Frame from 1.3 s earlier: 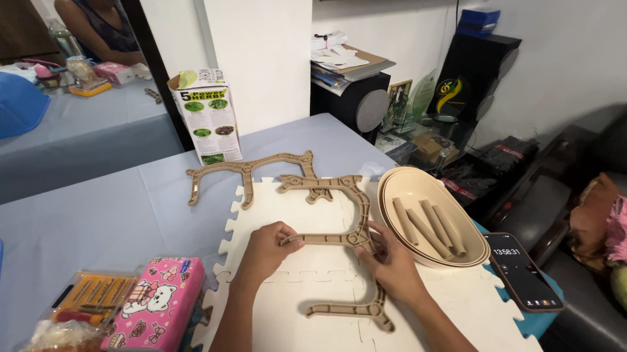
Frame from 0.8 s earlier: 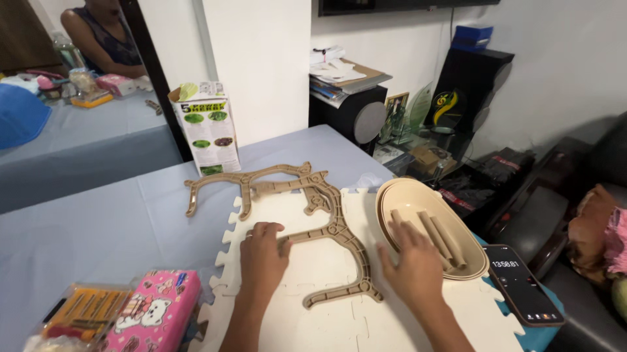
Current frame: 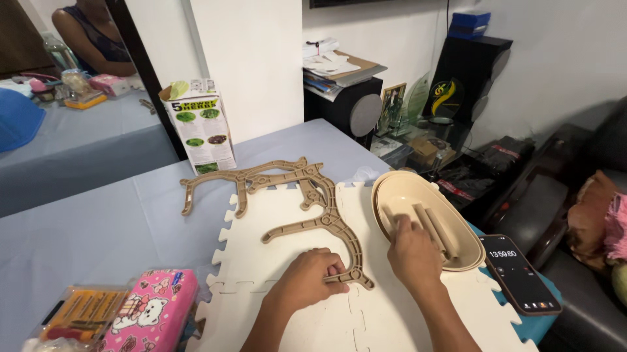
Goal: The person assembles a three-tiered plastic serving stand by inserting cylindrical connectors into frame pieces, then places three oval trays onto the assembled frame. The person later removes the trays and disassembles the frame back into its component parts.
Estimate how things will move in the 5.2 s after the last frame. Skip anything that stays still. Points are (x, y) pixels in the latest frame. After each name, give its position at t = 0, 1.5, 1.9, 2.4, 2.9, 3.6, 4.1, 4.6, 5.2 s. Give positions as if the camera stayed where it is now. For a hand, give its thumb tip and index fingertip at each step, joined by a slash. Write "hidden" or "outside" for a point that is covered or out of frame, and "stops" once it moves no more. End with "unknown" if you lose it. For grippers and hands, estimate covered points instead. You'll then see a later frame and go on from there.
brown branched plastic side frame: (323, 222) (326, 226) (326, 226) (325, 226) (339, 241) (352, 268) (341, 279) stops
brown cylindrical connector tube: (390, 217) (370, 256) (365, 258) (364, 257) outside stops
brown cylindrical connector tube: (438, 253) (438, 253) (438, 253) (438, 253) (438, 253) (400, 236) (354, 274) (350, 267) (354, 268)
left hand: (347, 292)/(339, 276) (353, 295)/(344, 281) (352, 294)/(337, 282) (352, 294)/(336, 282) (354, 327)/(352, 307) (348, 278)/(343, 265) (346, 292)/(337, 277) stops
right hand: (394, 230)/(399, 218) (385, 228)/(378, 258) (373, 232)/(369, 264) (376, 235)/(368, 267) (386, 229)/(382, 226) (394, 235)/(399, 232) (399, 229)/(390, 250) (374, 230)/(367, 243) (372, 221)/(367, 247)

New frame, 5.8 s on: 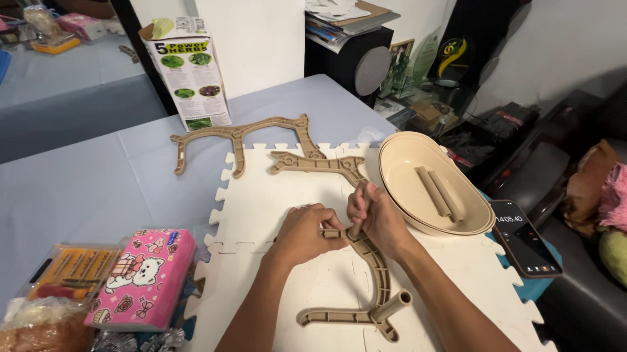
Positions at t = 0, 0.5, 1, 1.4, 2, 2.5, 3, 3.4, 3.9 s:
brown branched plastic side frame: (339, 235) (340, 233) (342, 234) (354, 269) (341, 281) (353, 311) stops
brown cylindrical connector tube: (359, 217) (359, 214) (387, 297) stops
brown cylindrical connector tube: (433, 192) (433, 192) (433, 192) (417, 179) (409, 162) (354, 183) (358, 184) (352, 189) (356, 185)
left hand: (346, 247)/(334, 235) (346, 246)/(332, 234) (347, 246)/(337, 234) (341, 281)/(338, 264) (339, 226)/(326, 188) (336, 225)/(323, 212) stops
right hand: (372, 183)/(367, 210) (369, 188)/(364, 214) (395, 181)/(390, 180) (400, 193)/(413, 175) (408, 168)/(413, 164) (376, 149)/(351, 171) (375, 154)/(355, 173) (364, 163)/(347, 184) (365, 157)/(352, 175)

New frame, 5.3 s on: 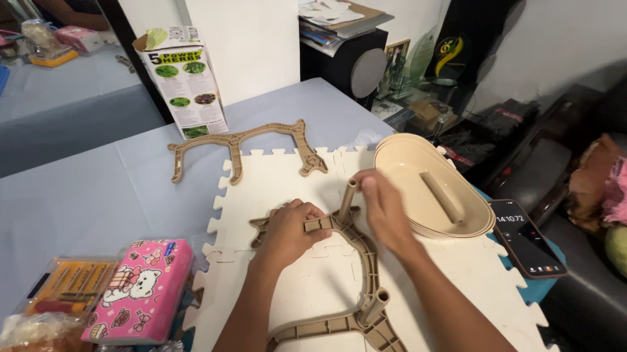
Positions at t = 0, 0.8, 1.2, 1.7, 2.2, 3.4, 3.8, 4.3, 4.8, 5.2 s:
brown branched plastic side frame: (349, 322) (349, 320) (350, 320) (361, 336) (360, 340) (364, 333) (361, 332) (362, 331) (361, 328) (357, 316)
brown cylindrical connector tube: (442, 198) (417, 186) (409, 176) (295, 211) (296, 211) (302, 200) (294, 201) (297, 202) (296, 200) (238, 178)
left hand: (329, 235)/(319, 223) (283, 237)/(268, 213) (287, 235)/(275, 212) (299, 244)/(287, 219) (292, 224)/(295, 209) (307, 187)/(314, 188) (296, 189)/(302, 202) (300, 190)/(304, 203) (299, 191)/(304, 202) (303, 228)/(300, 208)
right hand: (369, 179)/(355, 184) (417, 195)/(424, 174) (406, 174)/(443, 145) (302, 214)/(306, 178) (305, 213)/(301, 179) (309, 240)/(315, 222) (309, 240)/(314, 223) (309, 241)/(313, 222) (314, 242)/(313, 223) (314, 226)/(312, 210)

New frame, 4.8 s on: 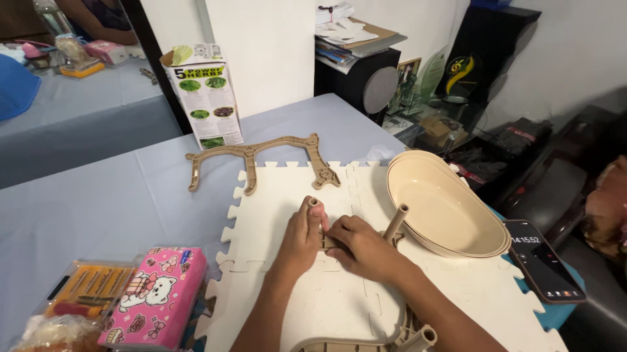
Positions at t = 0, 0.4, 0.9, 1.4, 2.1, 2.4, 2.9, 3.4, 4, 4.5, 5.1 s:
brown branched plastic side frame: (378, 347) (374, 334) (339, 275) (333, 280) (333, 280) (333, 280) (333, 280) (337, 289) (339, 238) stops
brown branched plastic side frame: (248, 151) (248, 151) (248, 151) (248, 151) (253, 149) (260, 131) (268, 66) (330, 62) (377, 55) (356, 69) (356, 66)
brown cylindrical connector tube: (313, 214) (275, 145) stops
left hand: (317, 205)/(321, 217) (319, 242)/(316, 222) (276, 213)/(247, 197) (321, 234)/(306, 233) (322, 233)/(307, 232) (321, 235)/(307, 232) (322, 236)/(308, 234) (330, 305)/(336, 277) (330, 220)/(322, 216) (361, 225)/(362, 219) (354, 219)/(353, 217)
right hand: (329, 257)/(329, 237) (330, 240)/(328, 225) (348, 220)/(347, 199) (346, 190)/(344, 177) (317, 176)/(332, 173) (324, 157)/(332, 153) (354, 125)/(348, 131) (394, 169)/(381, 168) (392, 176)/(375, 171) (394, 179)/(375, 182) (388, 189)/(403, 186)

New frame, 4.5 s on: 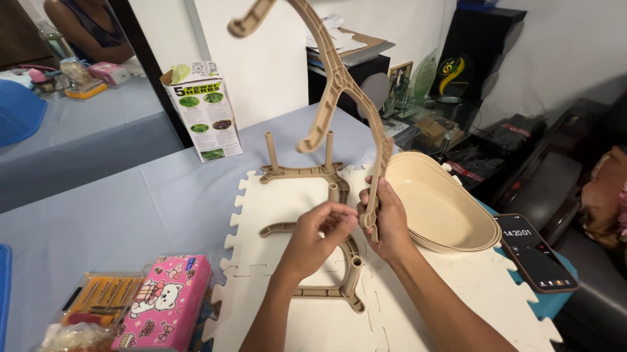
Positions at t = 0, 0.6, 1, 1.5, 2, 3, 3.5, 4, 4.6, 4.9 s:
brown branched plastic side frame: (339, 76) (337, 74) (321, 77) (301, 92) (318, 144) (316, 214) (329, 174) (329, 184) (332, 183) (329, 188)
left hand: (354, 222)/(356, 216) (348, 217)/(348, 216) (332, 202)/(344, 206) (284, 184)/(305, 175) (212, 191)/(258, 187) (193, 190)/(242, 171) (318, 232)/(329, 216) (344, 260)/(350, 254) (345, 258)/(348, 256) (341, 243)/(350, 254)
right hand: (384, 177)/(367, 181) (378, 187)/(393, 183) (373, 201)/(376, 181) (345, 214)/(347, 181) (427, 173)/(397, 152) (366, 199)/(350, 208) (353, 192)/(344, 182) (354, 195)/(347, 182) (354, 198)/(349, 182) (353, 202)/(347, 183)

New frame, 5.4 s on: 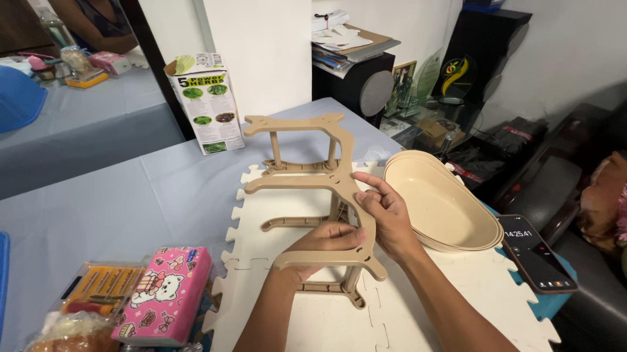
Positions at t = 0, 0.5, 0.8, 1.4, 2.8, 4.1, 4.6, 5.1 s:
left hand: (363, 233)/(366, 246) (363, 237)/(357, 253) (349, 234)/(356, 247) (343, 244)/(359, 255) (346, 262)/(352, 258) (361, 223)/(368, 231) (367, 227)/(368, 230) (363, 225)/(378, 221)
right hand: (361, 196)/(355, 177) (360, 196)/(352, 185) (357, 198)/(346, 193) (357, 199)/(348, 193) (355, 202)/(347, 195) (361, 199)/(353, 204) (360, 200)/(350, 201) (387, 241)/(376, 242)

